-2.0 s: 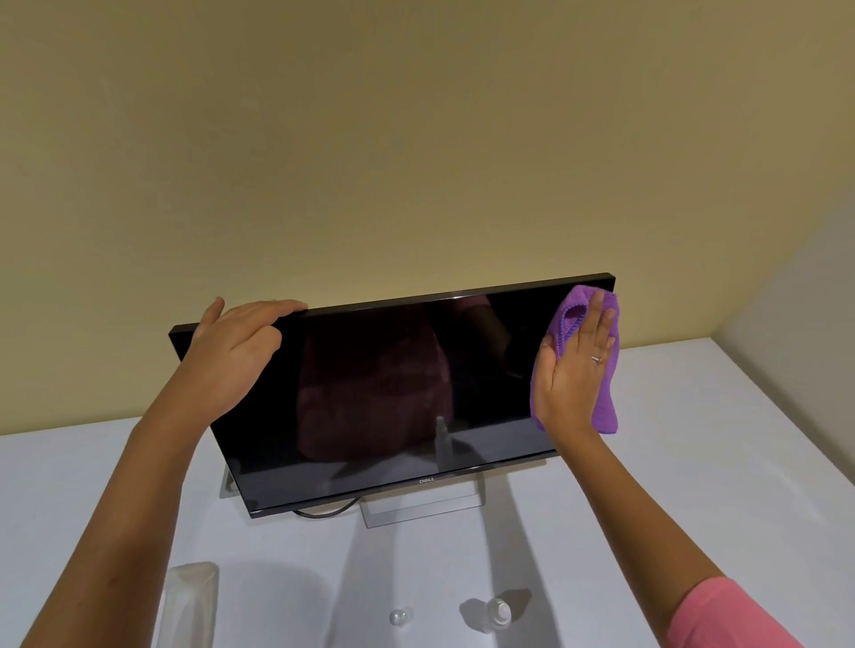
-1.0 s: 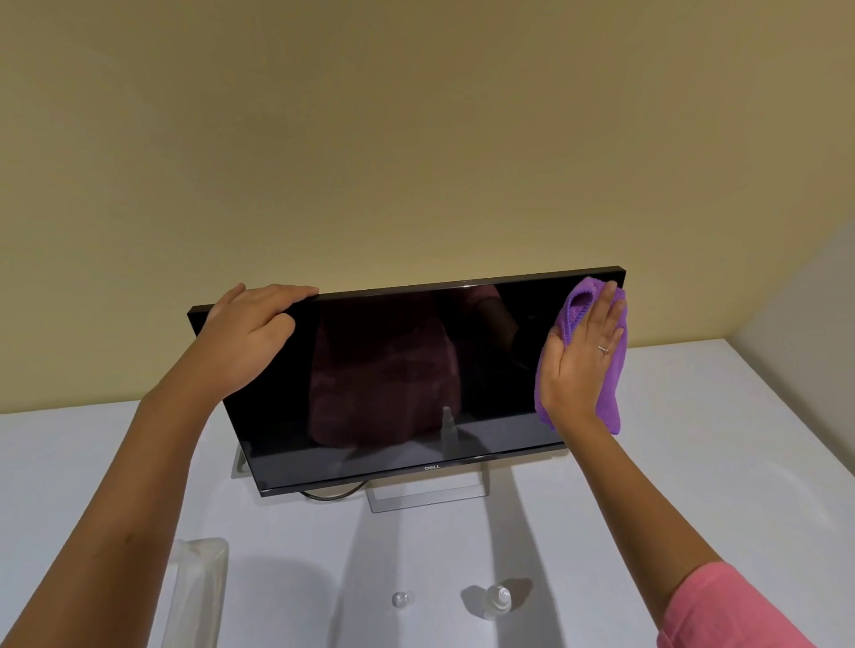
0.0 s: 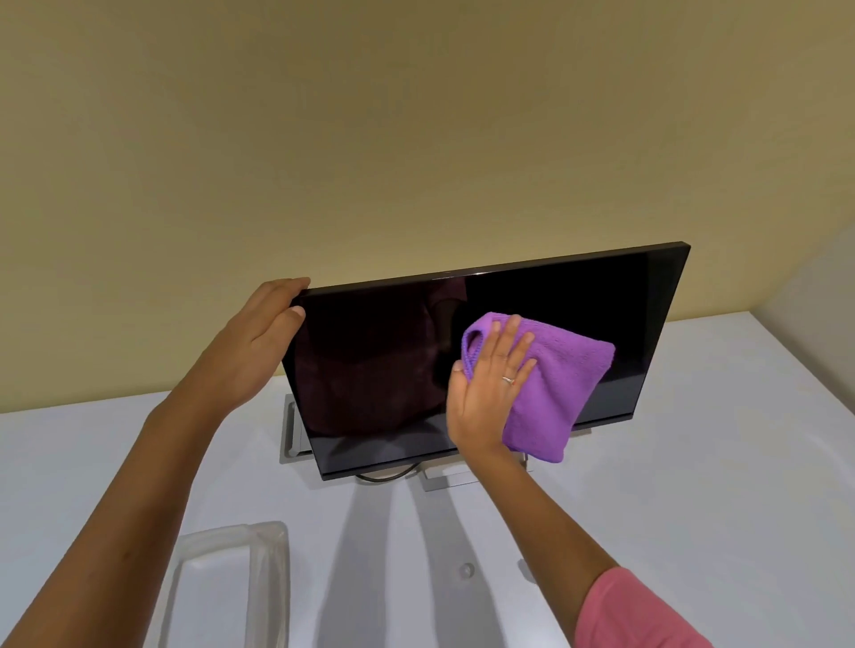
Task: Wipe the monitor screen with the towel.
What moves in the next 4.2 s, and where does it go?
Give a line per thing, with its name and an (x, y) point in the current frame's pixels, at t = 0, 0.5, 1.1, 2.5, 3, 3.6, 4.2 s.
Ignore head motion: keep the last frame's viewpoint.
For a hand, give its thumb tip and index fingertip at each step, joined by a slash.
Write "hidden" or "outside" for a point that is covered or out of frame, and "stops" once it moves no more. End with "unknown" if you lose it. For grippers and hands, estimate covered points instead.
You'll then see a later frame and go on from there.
purple microfiber towel: (534, 381) (419, 393) (507, 383) (374, 449) (369, 424) (400, 444) (503, 427)
right hand: (465, 359)/(509, 321) (346, 403)/(357, 345) (452, 351)/(501, 317) (307, 452)/(328, 402) (294, 416)/(319, 369) (343, 419)/(379, 383) (495, 375)/(544, 374)

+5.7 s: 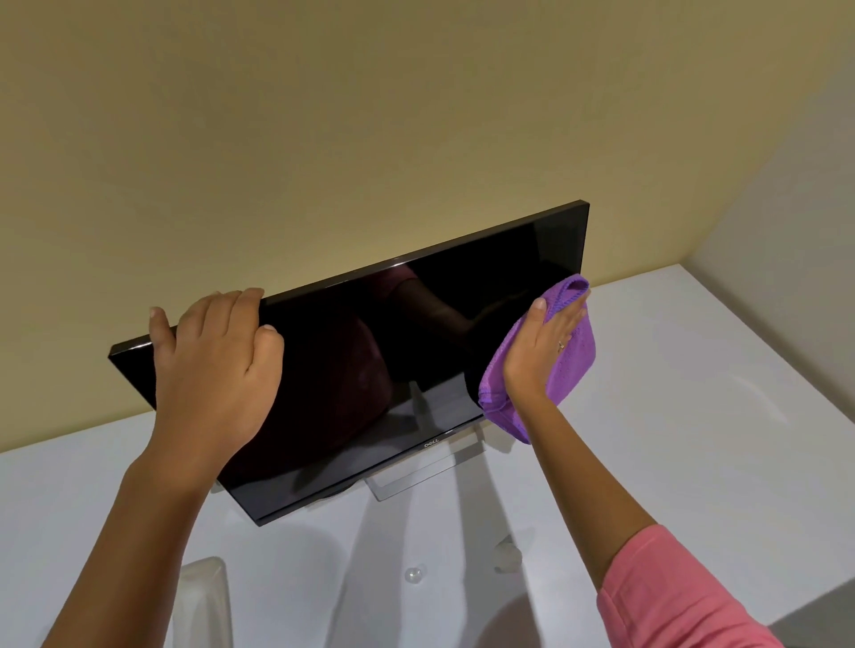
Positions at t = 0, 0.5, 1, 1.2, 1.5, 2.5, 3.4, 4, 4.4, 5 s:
purple microfiber towel: (540, 358) (525, 409) (523, 410) (522, 412) (494, 431) (325, 503) (290, 527) (275, 503) (297, 524) (269, 486)
left hand: (256, 331)/(254, 295) (257, 332)/(256, 298) (246, 332)/(232, 293) (208, 337)/(192, 304) (189, 339)/(194, 306) (187, 335)/(193, 291) (189, 345)/(189, 298) stops
right hand: (541, 304)/(580, 297) (549, 353)/(575, 356) (546, 353)/(573, 358) (543, 355)/(570, 361) (509, 366)/(540, 372) (325, 453)/(368, 436) (281, 490)/(283, 475) (230, 488)/(229, 468) (234, 510)/(259, 490) (205, 474)/(222, 446)

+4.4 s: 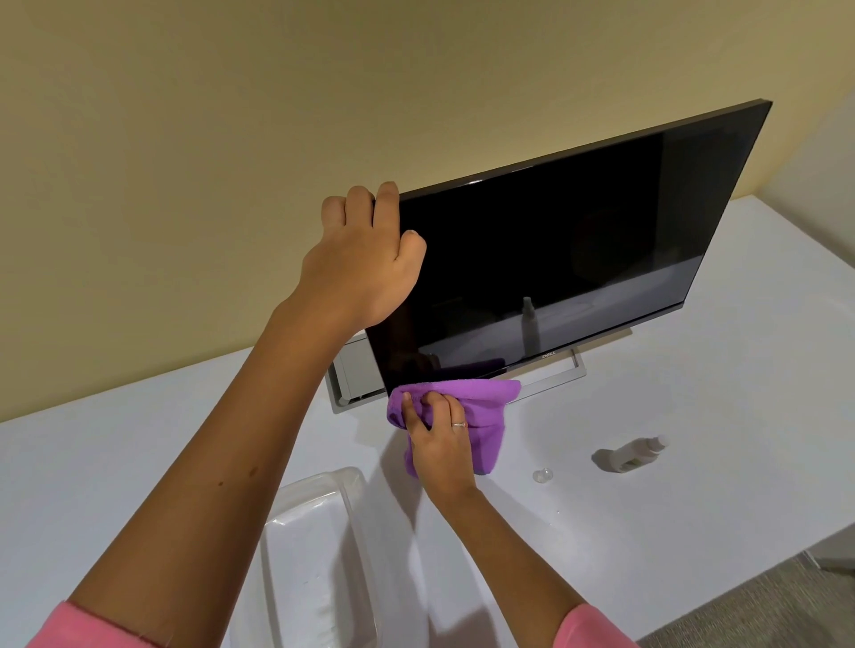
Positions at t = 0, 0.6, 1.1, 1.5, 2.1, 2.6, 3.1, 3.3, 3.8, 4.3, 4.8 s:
purple microfiber towel: (453, 422) (431, 385) (504, 359) (578, 335) (477, 332) (458, 391) (480, 379) (529, 348) (550, 362) (613, 278) (621, 320)
left hand: (401, 227)/(388, 183) (400, 227)/(384, 183) (398, 226)/(389, 180) (396, 228)/(389, 180) (396, 234)/(383, 181) (391, 234)/(384, 180) (392, 235)/(390, 184) (396, 237)/(394, 191) (396, 235)/(396, 191) (439, 206)/(414, 164) (481, 201)/(464, 155)
right hand: (398, 408)/(407, 396) (373, 374)/(383, 349) (481, 323)/(517, 306) (587, 288)/(611, 281) (390, 337)/(396, 300) (393, 404)/(401, 370) (430, 366)/(451, 334) (505, 312)/(529, 292) (536, 324)/(571, 314) (571, 237)/(605, 211) (616, 277)/(652, 279)

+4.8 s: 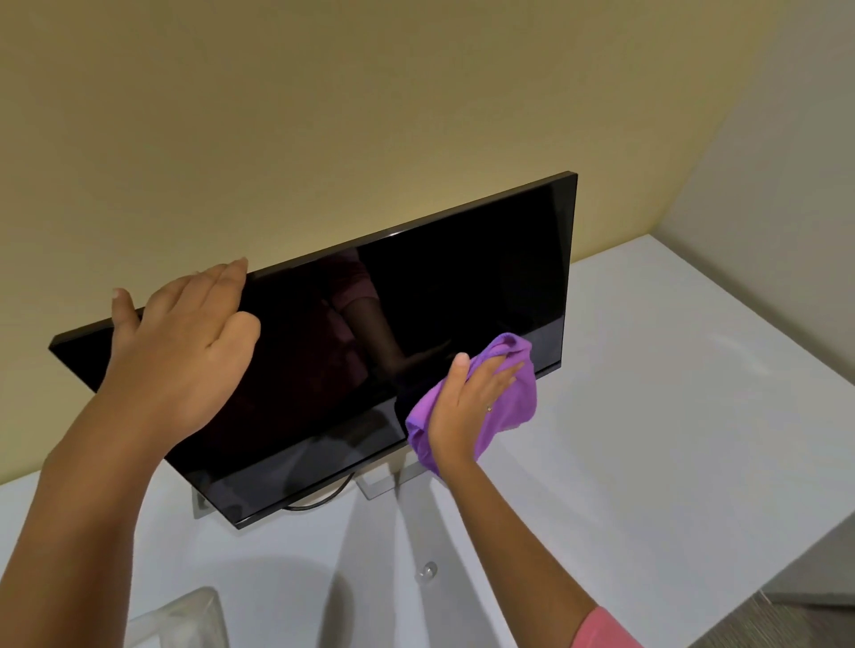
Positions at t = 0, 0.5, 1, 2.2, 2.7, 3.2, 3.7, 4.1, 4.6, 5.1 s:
purple microfiber towel: (476, 401) (519, 303) (531, 382) (545, 265) (443, 300) (265, 373) (305, 503) (343, 546) (332, 557) (342, 551)
left hand: (233, 316)/(241, 254) (233, 318)/(240, 254) (235, 318)/(244, 257) (84, 353)/(59, 294) (82, 373)/(104, 322) (72, 373)/(94, 313) (60, 387)/(77, 313) (63, 395)/(75, 317) (62, 402)/(75, 322) (62, 408)/(68, 327)
right hand: (460, 357)/(510, 351) (477, 255)/(511, 233) (531, 328)/(564, 323) (488, 231)/(545, 193) (318, 316)/(368, 248) (167, 418)/(128, 379) (245, 538)/(230, 486) (294, 623)/(282, 535) (295, 573)/(269, 509) (312, 555)/(288, 503)

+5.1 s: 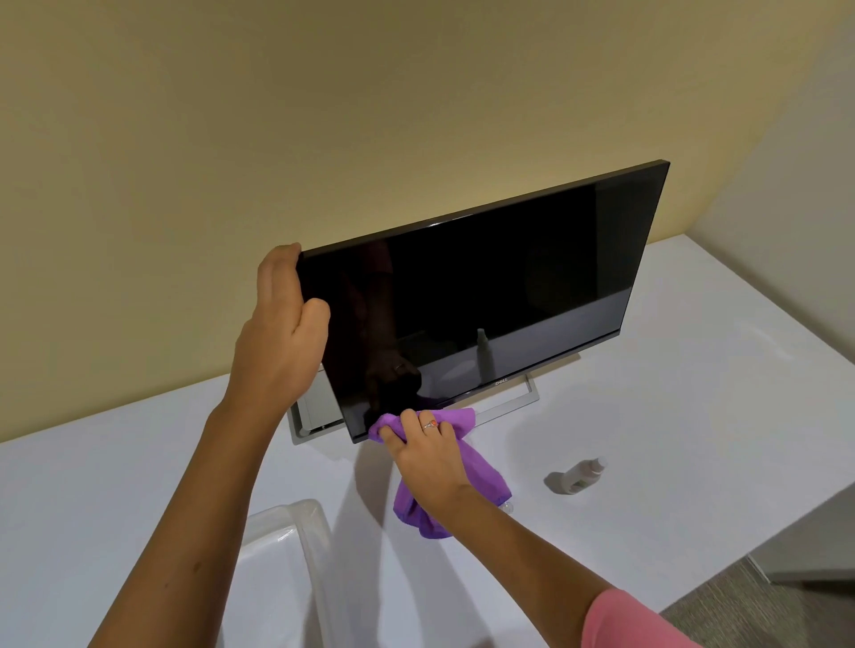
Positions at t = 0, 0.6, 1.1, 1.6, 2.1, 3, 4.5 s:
purple microfiber towel: (441, 469) (505, 442) (540, 421) (614, 394) (636, 390) (561, 418) (425, 481)
left hand: (308, 302)/(301, 245) (321, 298)/(299, 241) (360, 286)/(330, 238) (363, 286)/(332, 237) (363, 287)/(334, 237) (357, 295)/(336, 235) (335, 303)/(331, 234)
right hand: (413, 472)/(395, 427) (485, 419)/(469, 390) (535, 383)/(517, 369) (607, 352)/(590, 340) (635, 355)/(623, 330) (534, 394)/(523, 369) (381, 468)/(364, 432)

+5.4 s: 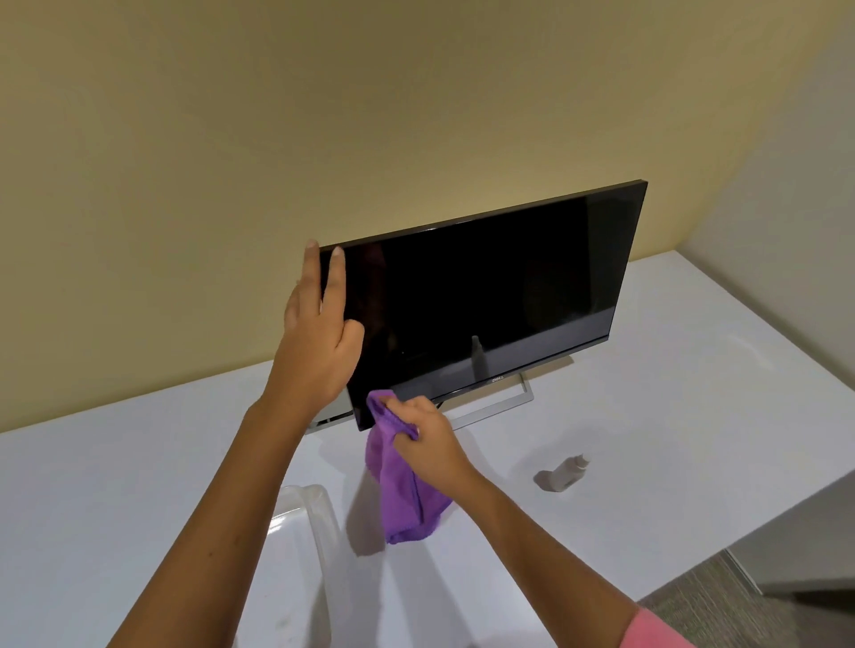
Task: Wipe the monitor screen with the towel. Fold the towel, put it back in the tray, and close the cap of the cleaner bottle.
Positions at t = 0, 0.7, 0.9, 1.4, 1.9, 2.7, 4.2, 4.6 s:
purple microfiber towel: (405, 470) (471, 422) (488, 422) (457, 438) (463, 428) (511, 457) (513, 515) (397, 552)
left hand: (345, 315)/(338, 250) (374, 423)/(422, 420) (437, 433)/(444, 422) (400, 387)/(406, 382) (402, 413)/(388, 379) (456, 507)/(454, 482) (460, 498)/(492, 515) (342, 523)/(373, 563)
right hand: (399, 432)/(383, 394) (494, 369)/(472, 336) (521, 353)/(504, 342) (513, 425)/(501, 403) (526, 409)/(514, 377) (551, 392)/(549, 383) (528, 455)/(518, 455) (402, 575)/(402, 466)

